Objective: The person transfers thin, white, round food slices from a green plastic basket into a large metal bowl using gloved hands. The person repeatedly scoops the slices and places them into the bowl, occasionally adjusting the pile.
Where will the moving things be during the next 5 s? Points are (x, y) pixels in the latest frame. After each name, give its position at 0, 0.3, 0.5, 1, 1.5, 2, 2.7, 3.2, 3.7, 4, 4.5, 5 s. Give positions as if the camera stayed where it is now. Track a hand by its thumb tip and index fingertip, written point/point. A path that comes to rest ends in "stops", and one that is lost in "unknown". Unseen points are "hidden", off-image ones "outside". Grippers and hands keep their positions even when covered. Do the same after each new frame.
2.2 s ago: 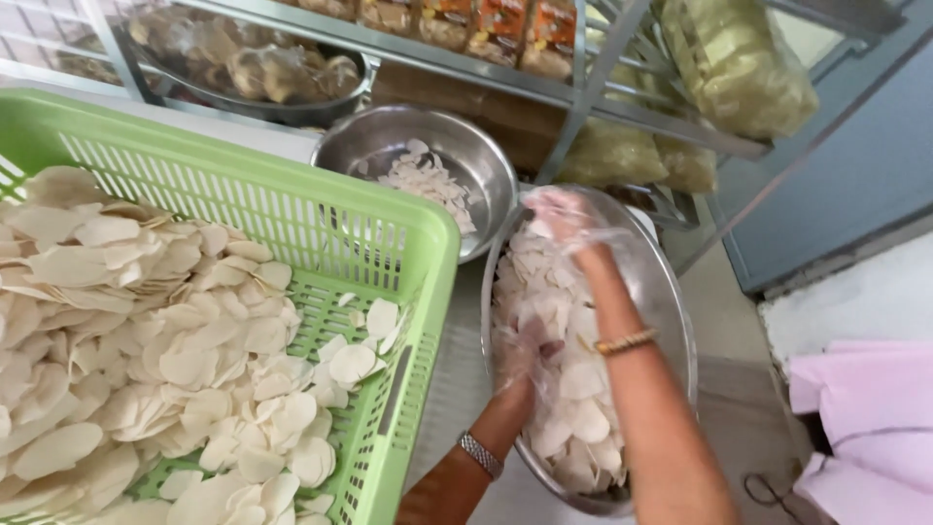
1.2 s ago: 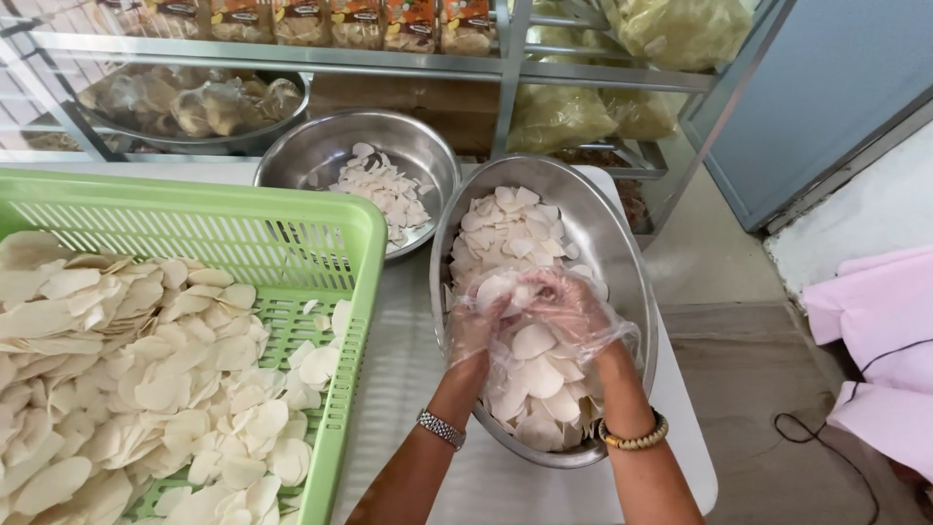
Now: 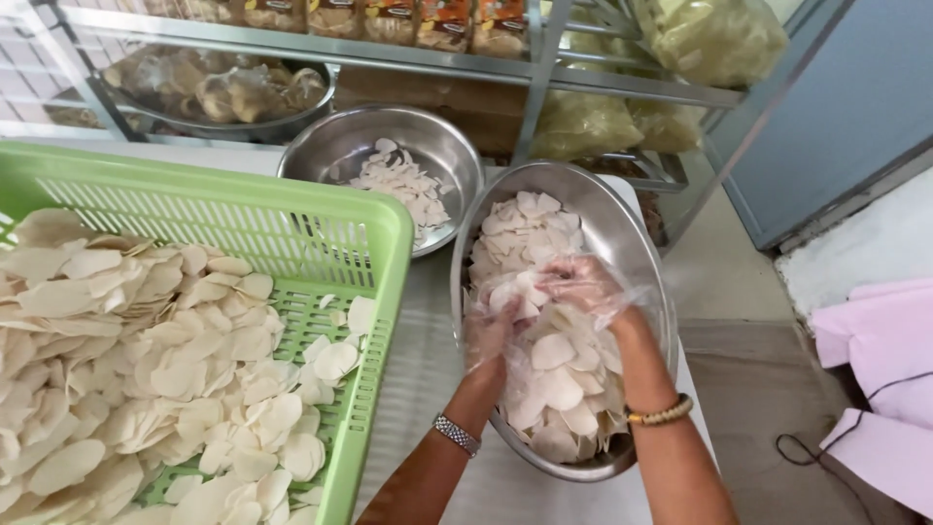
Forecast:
small stack of white slices: (518, 293) (510, 299) (526, 296) (535, 286) (534, 287) (530, 288) (529, 287) (543, 293) (544, 295) (544, 295) (529, 285) (515, 286)
left hand: (514, 289)/(496, 281) (515, 287)/(496, 285) (524, 282)/(512, 277) (524, 283)/(514, 266) (520, 285)/(509, 276) (510, 287)/(504, 278) (515, 294)/(510, 278) (545, 298)/(519, 269) (538, 297)/(527, 286) (521, 291)/(530, 283) (512, 290)/(504, 288) (512, 287)/(510, 295)
right hand: (539, 290)/(536, 271) (575, 280)/(579, 264) (585, 280)/(592, 262) (565, 297)/(552, 281) (555, 292)/(552, 276) (487, 162)/(497, 144) (552, 291)/(556, 276) (560, 286)/(559, 279) (562, 299)/(554, 278) (546, 302)/(546, 286) (574, 290)/(566, 275) (456, 190)/(459, 173)

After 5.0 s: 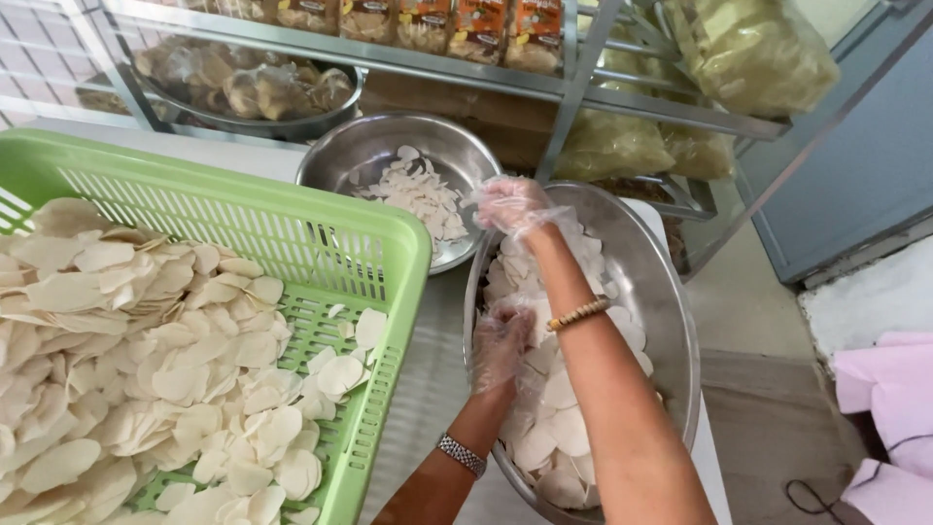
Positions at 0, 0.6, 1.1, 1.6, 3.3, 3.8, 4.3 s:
left hand: (527, 314)/(524, 321) (529, 327)/(529, 297) (538, 322)/(527, 287) (538, 313)/(529, 298) (486, 369)/(498, 338) outside/(559, 455) outside
right hand: (478, 208)/(482, 190) (604, 325)/(608, 314) (553, 341)/(567, 321) (592, 330)/(598, 315) (586, 464)/(594, 405) (653, 397)/(651, 379) (549, 334)/(548, 338)

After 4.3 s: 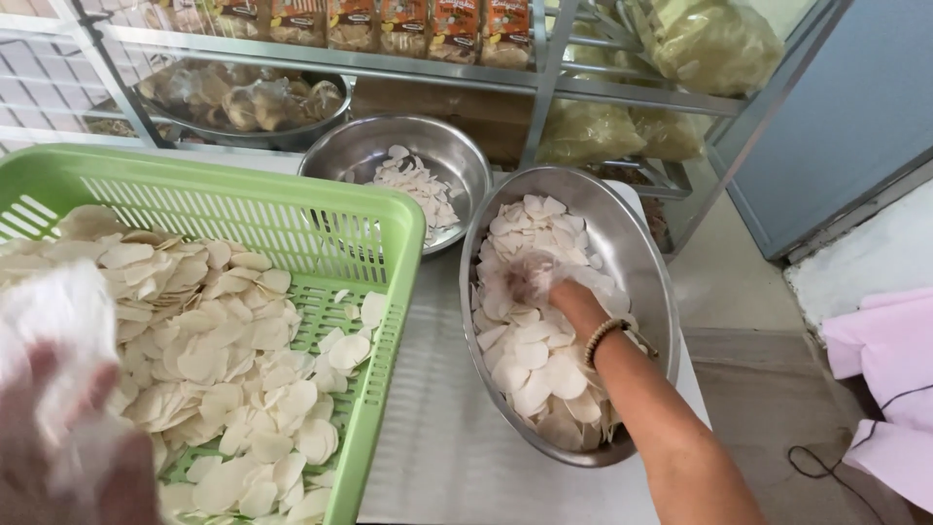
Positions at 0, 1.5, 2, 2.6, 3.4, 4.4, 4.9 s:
large handful of white slices: hidden hidden hidden hidden (135, 280) (125, 285) (218, 253)
left hand: (62, 396)/(47, 354) (160, 233)/(145, 187) (103, 235)/(68, 194) outside (62, 246)/(55, 248) (69, 234)/(69, 226) (153, 233)/(188, 228)
right hand: (542, 302)/(542, 306) (503, 266)/(498, 272) (490, 288)/(490, 297) (474, 199)/(481, 192) (184, 268)/(181, 287) (80, 244)/(139, 260) (229, 225)/(226, 211)

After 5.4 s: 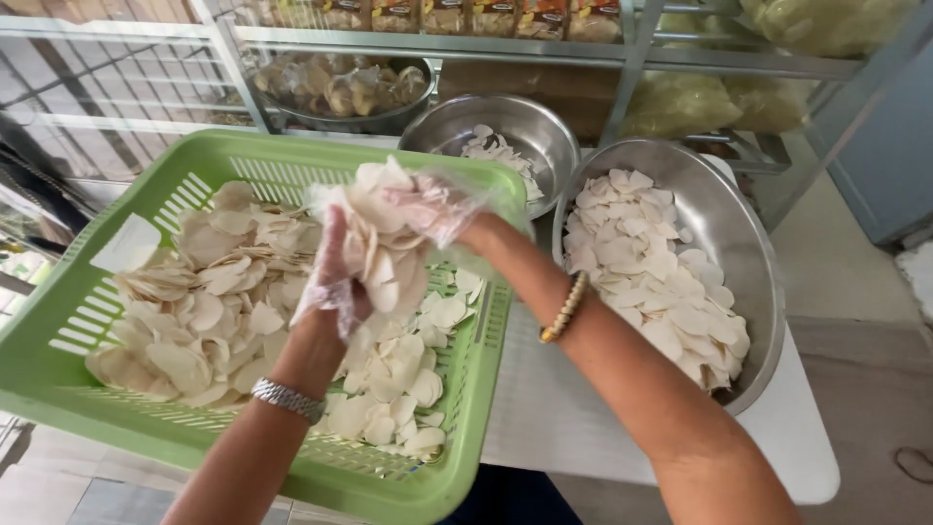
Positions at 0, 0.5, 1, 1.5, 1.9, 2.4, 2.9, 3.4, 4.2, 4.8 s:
large handful of white slices: (382, 233) (417, 241) (418, 264) (442, 264) (428, 252) (429, 252) (553, 192) (576, 224) (582, 228) (588, 252)
left hand: (321, 195)/(396, 195) (374, 180)/(427, 201) (404, 215)/(429, 230) (418, 218)/(444, 231) (406, 196)/(436, 203) (419, 215)/(455, 219) (537, 112)/(570, 138) (557, 154)/(562, 192) (572, 167)/(566, 212) (580, 249)/(581, 251)
right hand: (386, 215)/(385, 195) (417, 207)/(395, 181) (423, 242)/(410, 204) (423, 234)/(420, 223) (429, 217)/(424, 177) (451, 224)/(437, 195) (559, 167)/(556, 118) (639, 162)/(642, 133) (677, 234)/(683, 208) (644, 215)/(626, 173)

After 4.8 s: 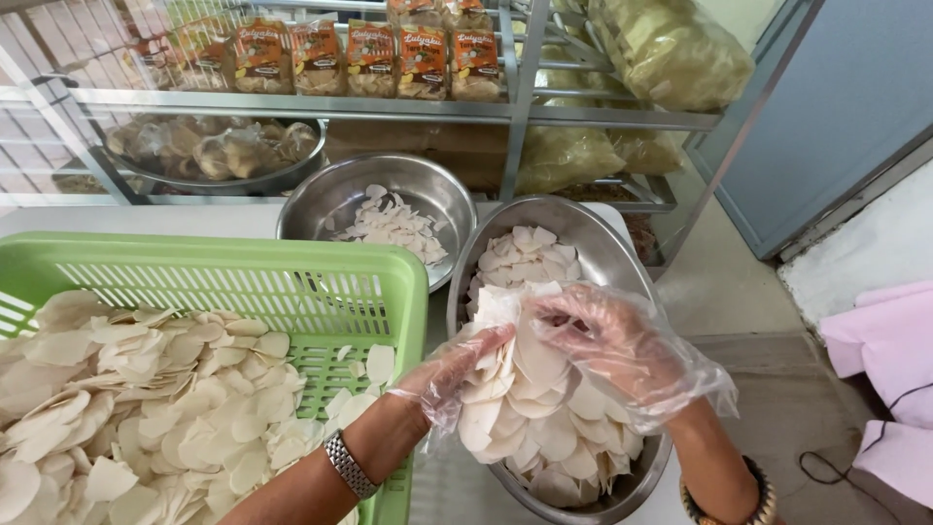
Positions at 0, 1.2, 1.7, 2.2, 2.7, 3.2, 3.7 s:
large handful of white slices: (515, 372) (501, 348) (518, 363) (511, 362) (515, 361) stops
round white slice: hidden hidden (558, 308) (620, 331) hidden hidden hidden
left hand: (505, 356)/(508, 353) (506, 298)/(509, 317) (519, 325)/(525, 341) (517, 316)/(512, 344) (506, 327)/(490, 356) (490, 359)/(492, 361) (490, 354)/(496, 370)
right hand: (568, 351)/(545, 299) (558, 333)/(540, 303) (588, 334)/(609, 349) (684, 359)/(670, 309) (593, 340)/(593, 329) (551, 315)/(559, 299) (571, 354)/(575, 296)

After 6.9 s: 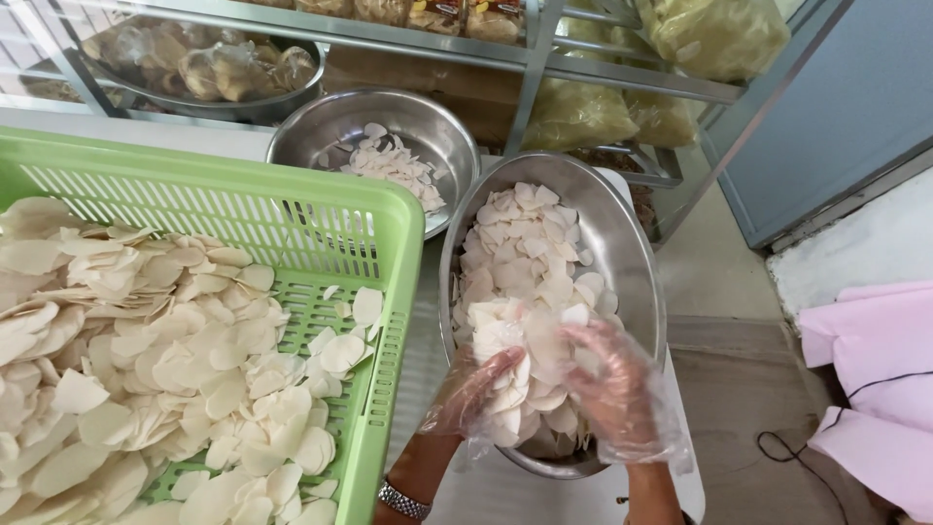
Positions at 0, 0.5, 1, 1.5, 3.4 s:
oval white slice: hidden (550, 339) (595, 333) (582, 345) hidden
left hand: (471, 349)/(514, 360) (474, 342)/(521, 351) (472, 337)/(503, 375) (474, 339)/(500, 372) (496, 365)/(514, 353)
right hand: (563, 366)/(573, 328) (568, 360)/(557, 349) (617, 347)/(624, 338) (606, 362)/(612, 336) (592, 356)/(601, 314)

